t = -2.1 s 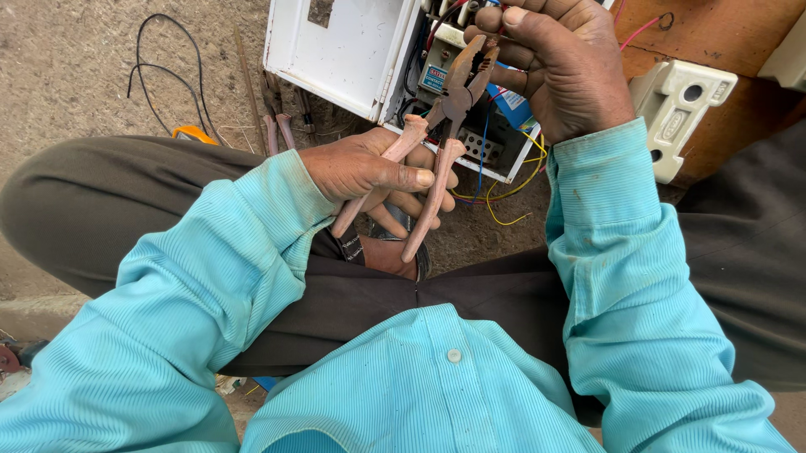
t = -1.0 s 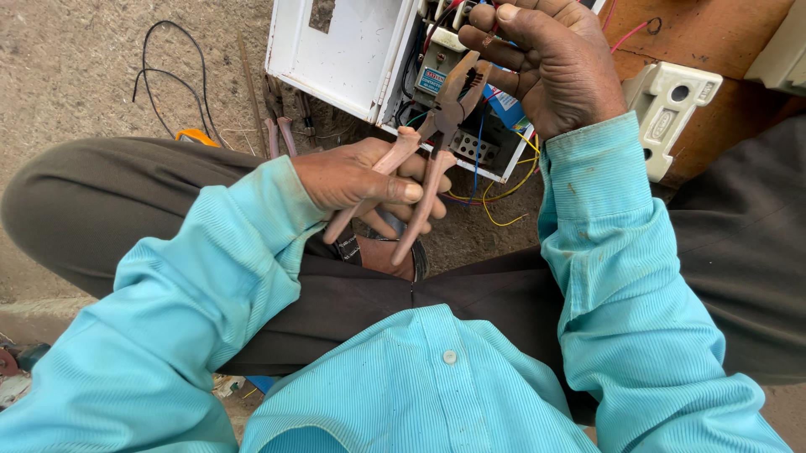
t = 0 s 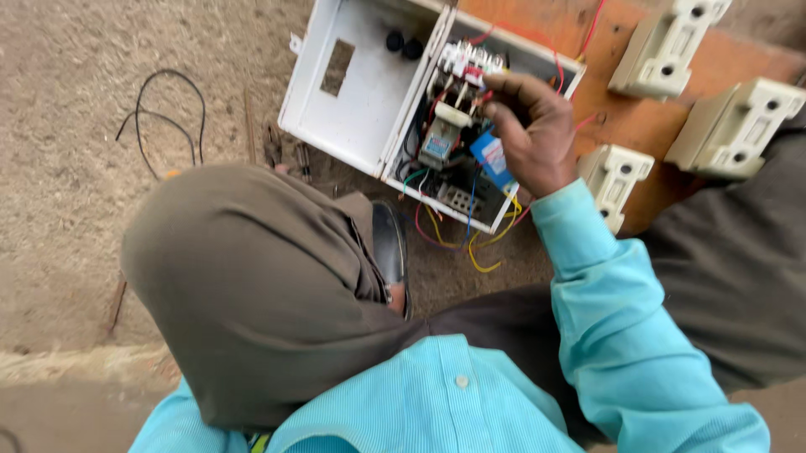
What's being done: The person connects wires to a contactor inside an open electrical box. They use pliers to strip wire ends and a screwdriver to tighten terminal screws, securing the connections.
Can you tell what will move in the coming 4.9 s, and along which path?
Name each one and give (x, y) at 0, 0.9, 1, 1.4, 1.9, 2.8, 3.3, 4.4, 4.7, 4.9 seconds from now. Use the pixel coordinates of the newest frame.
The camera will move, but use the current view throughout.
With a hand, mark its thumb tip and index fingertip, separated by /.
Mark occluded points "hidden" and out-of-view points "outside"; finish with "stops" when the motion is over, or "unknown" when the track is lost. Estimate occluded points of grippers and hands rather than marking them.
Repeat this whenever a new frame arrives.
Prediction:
thin red wire: (489, 92) (475, 1) (475, 3) (465, 14) (463, 16) (451, 25) (464, 29) (452, 28) stops
left hand: (253, 138)/(243, 142) (438, 39)/(444, 33) (441, 34)/(447, 29) (421, 36)/(421, 38) (414, 37)/(410, 40) (438, 32)/(433, 41) (427, 37)/(422, 45) (431, 38)/(429, 43) (435, 35)/(421, 39) (427, 27)/(421, 25)
right hand: (489, 104)/(484, 78) (460, 41)/(451, 24) (461, 35)/(452, 21) (483, 28)/(477, 5) (485, 37)/(477, 12) (473, 34)/(462, 12) (491, 36)/(480, 29) (463, 41)/(456, 19) (459, 40)/(453, 18) (456, 32)/(459, 16)

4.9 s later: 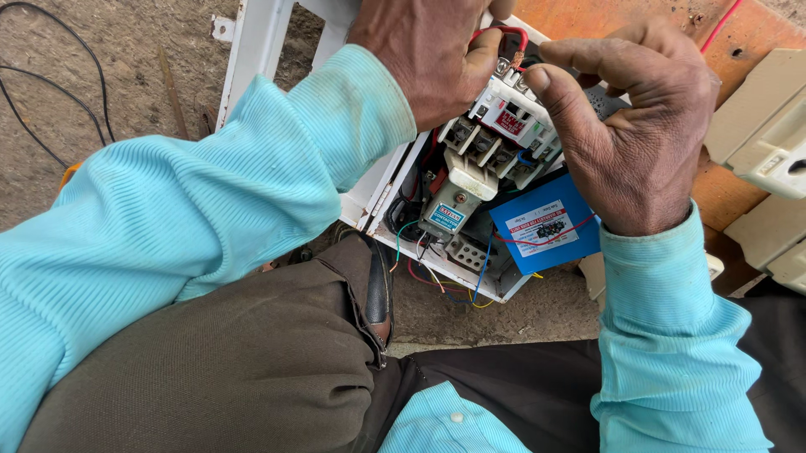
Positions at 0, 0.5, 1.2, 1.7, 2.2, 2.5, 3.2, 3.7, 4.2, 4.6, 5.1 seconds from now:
thin red wire: (535, 70) (546, 68) (561, 65) (591, 105) hidden hidden hidden hidden hidden hidden hidden
thick red wire with copper end: (516, 33) (532, 50) (522, 49) (522, 51) (519, 51) (509, 52) hidden hidden (516, 45) (518, 44) (516, 50)
left hand: (493, 32)/(485, 23) (502, 40)/(509, 42) (496, 48)/(493, 44) (493, 57)/(487, 54) (479, 46)/(493, 41) (485, 40)/(485, 42) (475, 38)/(495, 46) (476, 42)/(495, 49) (474, 53)/(490, 46) (474, 59)/(488, 46) (484, 37)/(494, 46)
right hand: (543, 89)/(556, 60) (530, 85)/(540, 68) (564, 97)/(568, 61) (564, 109)/(570, 97) (561, 89)/(546, 57) (550, 88)/(532, 65) (560, 101)/(515, 43) (553, 93)/(515, 41) (553, 91)/(530, 55) (564, 96)/(535, 58) (568, 93)/(531, 59)

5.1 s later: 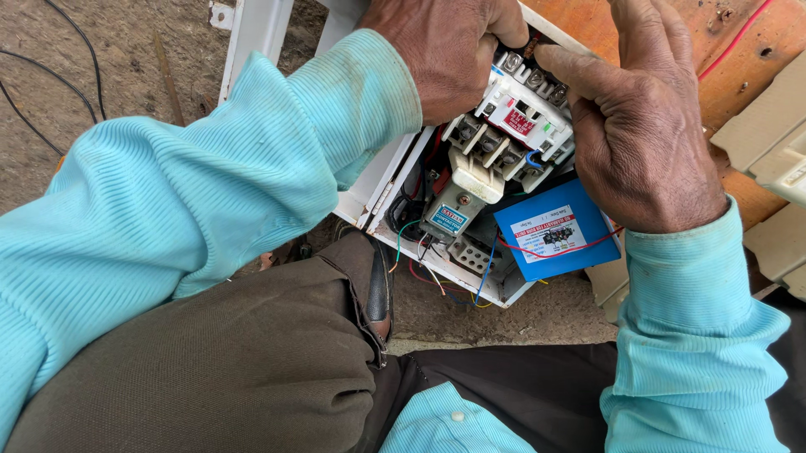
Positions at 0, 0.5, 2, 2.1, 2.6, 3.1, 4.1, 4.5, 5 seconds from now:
right hand: (585, 93)/(548, 56) (576, 91)/(547, 52) (574, 90)/(548, 53) (575, 89)/(547, 54) (570, 82)/(549, 52) (574, 86)/(547, 51) (569, 83)/(547, 49) (569, 83)/(547, 49) (574, 86)/(547, 51)

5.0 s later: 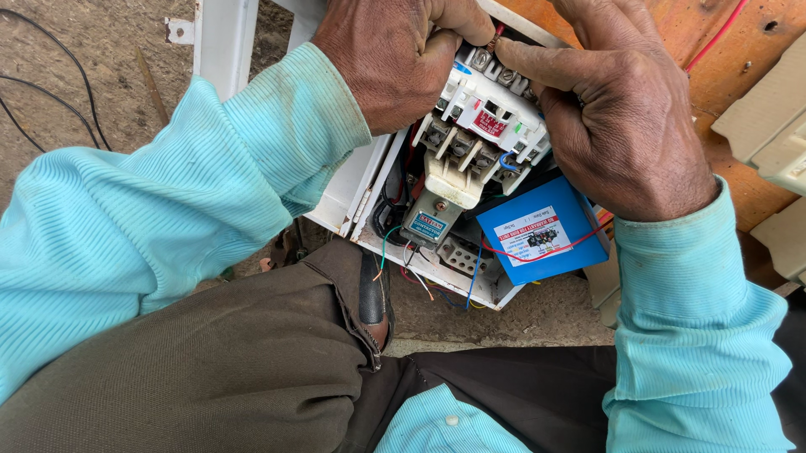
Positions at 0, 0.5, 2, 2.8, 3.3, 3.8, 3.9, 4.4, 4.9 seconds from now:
left hand: (451, 31)/(472, 32) (450, 30)/(474, 29) (450, 46)/(459, 50) (448, 51)/(464, 58) (450, 49)/(466, 58) (450, 47)/(467, 54) (457, 47)/(466, 52) (449, 44)/(473, 49) (447, 48)/(474, 50)

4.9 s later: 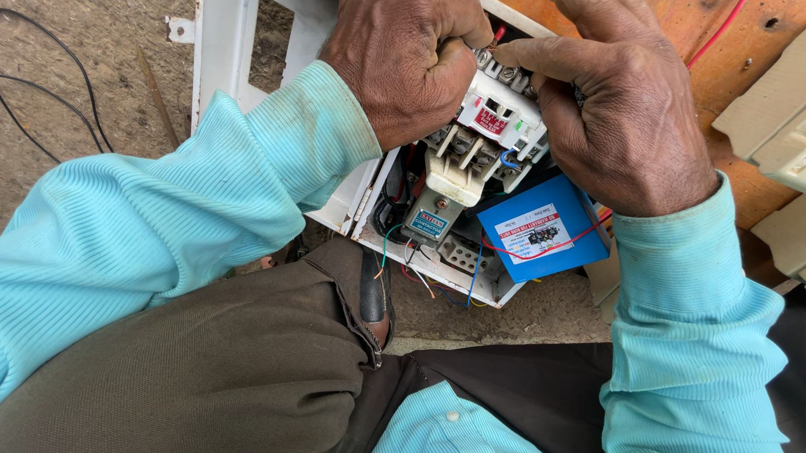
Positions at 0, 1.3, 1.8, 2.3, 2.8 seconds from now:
thick red wire with copper end: (499, 33) (497, 41) (501, 42) (499, 46) (496, 50)
left hand: (448, 46)/(474, 48) (448, 50)/(487, 36) (442, 57)/(489, 37) (453, 50)/(484, 43) (462, 48)/(488, 36)
right hand: (554, 76)/(513, 52) (546, 83)/(516, 40) (542, 78)/(514, 39) (537, 80)/(515, 45) (526, 70)/(547, 55)

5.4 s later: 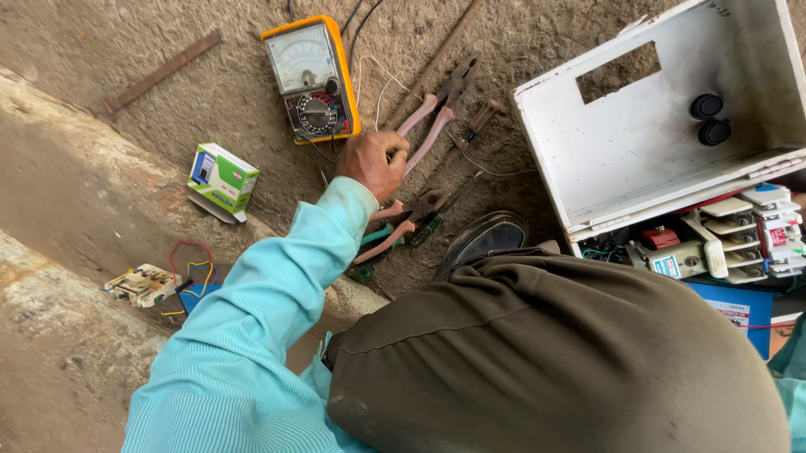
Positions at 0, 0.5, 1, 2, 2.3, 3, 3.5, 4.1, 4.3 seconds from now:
green-handled screwdriver: (438, 218) (438, 218) (427, 220) (667, 101) outside outside outside outside outside
left hand: (401, 153)/(406, 150) (385, 191)/(387, 196) (422, 239)/(413, 233) (592, 110)/(593, 104) outside outside outside outside outside

